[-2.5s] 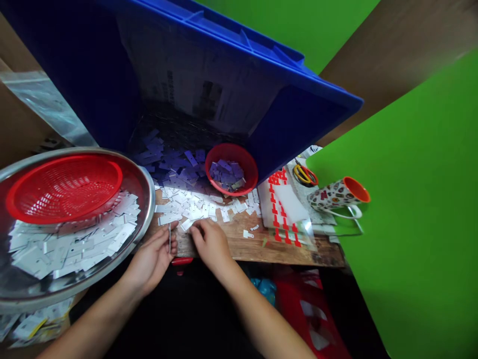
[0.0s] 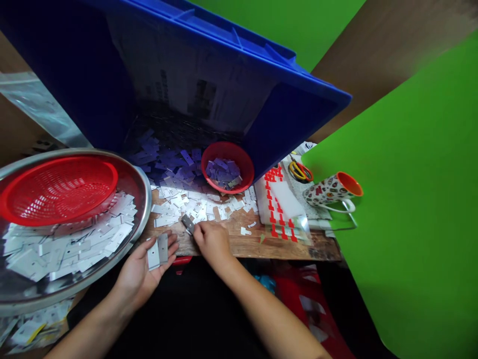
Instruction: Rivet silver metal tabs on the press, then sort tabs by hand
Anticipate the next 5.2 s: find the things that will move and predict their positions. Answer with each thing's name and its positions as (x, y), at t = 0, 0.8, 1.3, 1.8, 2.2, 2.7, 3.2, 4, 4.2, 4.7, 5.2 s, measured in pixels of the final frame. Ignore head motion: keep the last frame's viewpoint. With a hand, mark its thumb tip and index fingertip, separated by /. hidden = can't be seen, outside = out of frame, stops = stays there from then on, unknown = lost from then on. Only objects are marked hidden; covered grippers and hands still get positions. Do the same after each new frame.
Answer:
bunch of silver metal tabs: (158, 252) (185, 239) hidden hidden hidden hidden hidden hidden hidden hidden hidden
bunch of silver metal tabs: hidden hidden hidden hidden hidden hidden (189, 223) (168, 237) (168, 240) stops
left hand: (158, 239)/(169, 232) (196, 238)/(198, 230) (180, 246)/(181, 230) (169, 264)/(178, 250) (176, 243)/(182, 231) (180, 245)/(188, 230) (184, 230)/(181, 221) (163, 224)/(177, 221) (158, 223)/(175, 221) (160, 221)/(180, 218) (160, 222)/(180, 219)
right hand: (197, 227)/(196, 235) (183, 255)/(178, 255) (204, 193)/(197, 191) (177, 238)/(168, 231) (195, 211)/(195, 209) (189, 204)/(188, 204) (198, 218)/(196, 212) (197, 219)/(193, 214) (196, 209)/(196, 207) (195, 231)/(194, 236) (194, 236)/(190, 239)

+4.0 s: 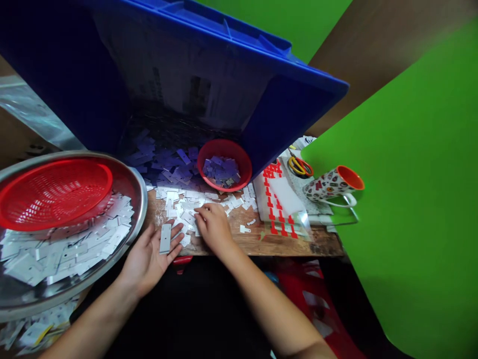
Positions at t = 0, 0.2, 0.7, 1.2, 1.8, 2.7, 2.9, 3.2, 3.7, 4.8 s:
bunch of silver metal tabs: (165, 238) (165, 241) (169, 241) (169, 241) (166, 254) (173, 245) (174, 241) (174, 240) (177, 241) (179, 243)
silver metal tab: hidden hidden hidden hidden hidden hidden hidden (203, 222) (189, 232) hidden
left hand: (160, 225)/(174, 221) (155, 224)/(173, 221) (157, 222)/(178, 218) (157, 223)/(177, 219) (172, 238)/(178, 232) (174, 235)/(180, 228) (174, 232)/(180, 225) (173, 230)/(180, 223) (177, 231)/(183, 222) (188, 234)/(193, 225)
right hand: (195, 218)/(191, 213) (194, 209)/(194, 207) (192, 231)/(192, 237) (192, 237)/(188, 239) (194, 229)/(197, 223) (210, 231)/(213, 226) (210, 231)/(211, 230) (213, 225)/(209, 233) (201, 230)/(196, 242) (182, 238)/(184, 247)

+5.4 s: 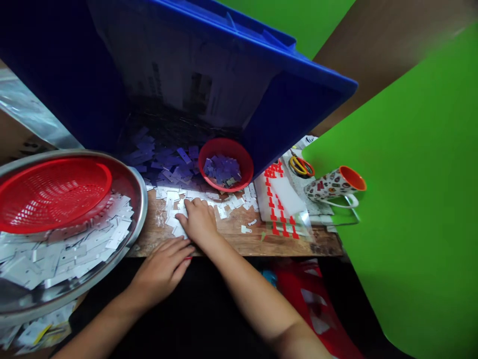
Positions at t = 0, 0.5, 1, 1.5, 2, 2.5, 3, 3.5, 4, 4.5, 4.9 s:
bunch of silver metal tabs: hidden (189, 214) (186, 238) (187, 243) (185, 241) (178, 254) (158, 254) (159, 253) (156, 255) (162, 252) (149, 259)
left hand: (186, 262)/(193, 249) (182, 247)/(186, 233) (178, 241)/(179, 235) (180, 242)/(183, 239) (183, 249)/(179, 259) (177, 248)/(185, 256) (158, 239)/(172, 248) (160, 241)/(173, 235) (157, 245)/(165, 236) (165, 245)/(169, 232) (156, 248)/(158, 243)
right hand: (179, 215)/(183, 205) (199, 204)/(200, 202) (195, 229)/(192, 224) (196, 238)/(191, 233) (188, 237)/(185, 230) (191, 232)/(188, 244) (186, 232)/(187, 228) (186, 234)/(185, 239) (175, 223)/(176, 221) (184, 238)/(179, 244) (188, 234)/(188, 230)

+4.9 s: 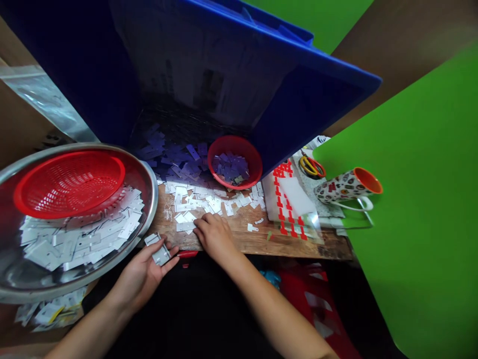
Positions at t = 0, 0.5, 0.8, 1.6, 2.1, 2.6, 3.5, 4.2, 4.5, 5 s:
bunch of silver metal tabs: (158, 250) (165, 252) (163, 251) (164, 247) (161, 250) (166, 245) (165, 237) (190, 237) (241, 164) hidden
left hand: (164, 241)/(167, 235) (177, 247)/(176, 235) (175, 251)/(173, 235) (175, 242)/(176, 229) (165, 241)/(167, 234) (173, 241)/(176, 224) (172, 233)/(179, 220) (194, 225)/(199, 215) (190, 210)/(191, 203) (197, 218)/(197, 209)
right hand: (196, 229)/(195, 225) (187, 244)/(183, 245) (198, 232)/(200, 226) (204, 224)/(200, 233) (184, 233)/(189, 229) (197, 227)/(193, 238) (178, 226)/(172, 237) (192, 235)/(191, 235) (243, 167)/(241, 164) (224, 209)/(221, 206)

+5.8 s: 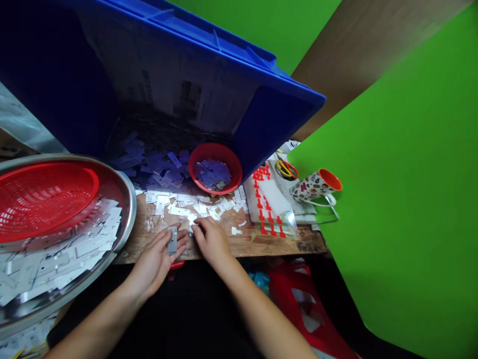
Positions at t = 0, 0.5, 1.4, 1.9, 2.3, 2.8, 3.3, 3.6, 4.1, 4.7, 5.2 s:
bunch of silver metal tabs: (172, 240) (169, 237) (168, 239) (166, 243) (172, 242) (169, 243) (153, 244) (152, 247) (154, 244) (162, 243) (164, 245)
silver metal tab: hidden hidden (190, 224) (192, 224) (187, 232) (182, 237) hidden hidden hidden hidden hidden
silver metal tab: hidden hidden hidden hidden hidden hidden (173, 213) (173, 213) (175, 222) (182, 226) hidden
left hand: (176, 232)/(180, 223) (158, 224)/(173, 219) (157, 225)/(173, 219) (169, 234)/(174, 226) (182, 234)/(181, 230) (177, 237)/(177, 231) (155, 231)/(162, 227) (154, 232)/(161, 225) (168, 234)/(167, 229) (154, 229)/(171, 223) (151, 228)/(171, 222)
right hand: (193, 228)/(191, 225) (199, 223)/(196, 227) (193, 230)/(194, 225) (198, 230)/(197, 229) (192, 234)/(196, 235) (189, 236)/(186, 236) (180, 218)/(180, 211) (180, 220)/(181, 216) (180, 227)/(184, 228) (187, 233)/(189, 234) (179, 251)/(178, 245)

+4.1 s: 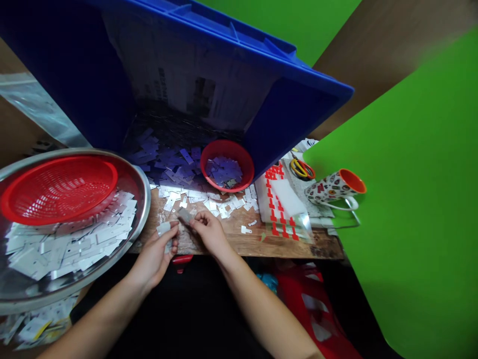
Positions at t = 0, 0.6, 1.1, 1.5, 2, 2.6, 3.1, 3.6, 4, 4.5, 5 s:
bunch of silver metal tabs: (165, 236) (172, 236) (174, 238) (176, 237) (177, 231) (180, 234) (174, 235) (178, 237) (189, 225) (237, 171) hidden
left hand: (178, 228)/(177, 222) (165, 222)/(181, 217) (162, 221)/(181, 216) (164, 222)/(185, 218) (163, 220)/(186, 215) (167, 221)/(185, 214) (163, 225)/(172, 219) (172, 228)/(179, 219) (192, 223)/(192, 212) (184, 218)/(179, 204) (176, 216)/(178, 207)
right hand: (190, 221)/(194, 223) (197, 228)/(198, 229) (189, 245)/(187, 239) (191, 235)/(191, 236) (177, 258)/(173, 250) (173, 258)/(171, 257) (212, 226)/(210, 225) (213, 232)/(208, 227) (191, 233)/(196, 216) (238, 175)/(245, 163) (193, 203)/(195, 194)

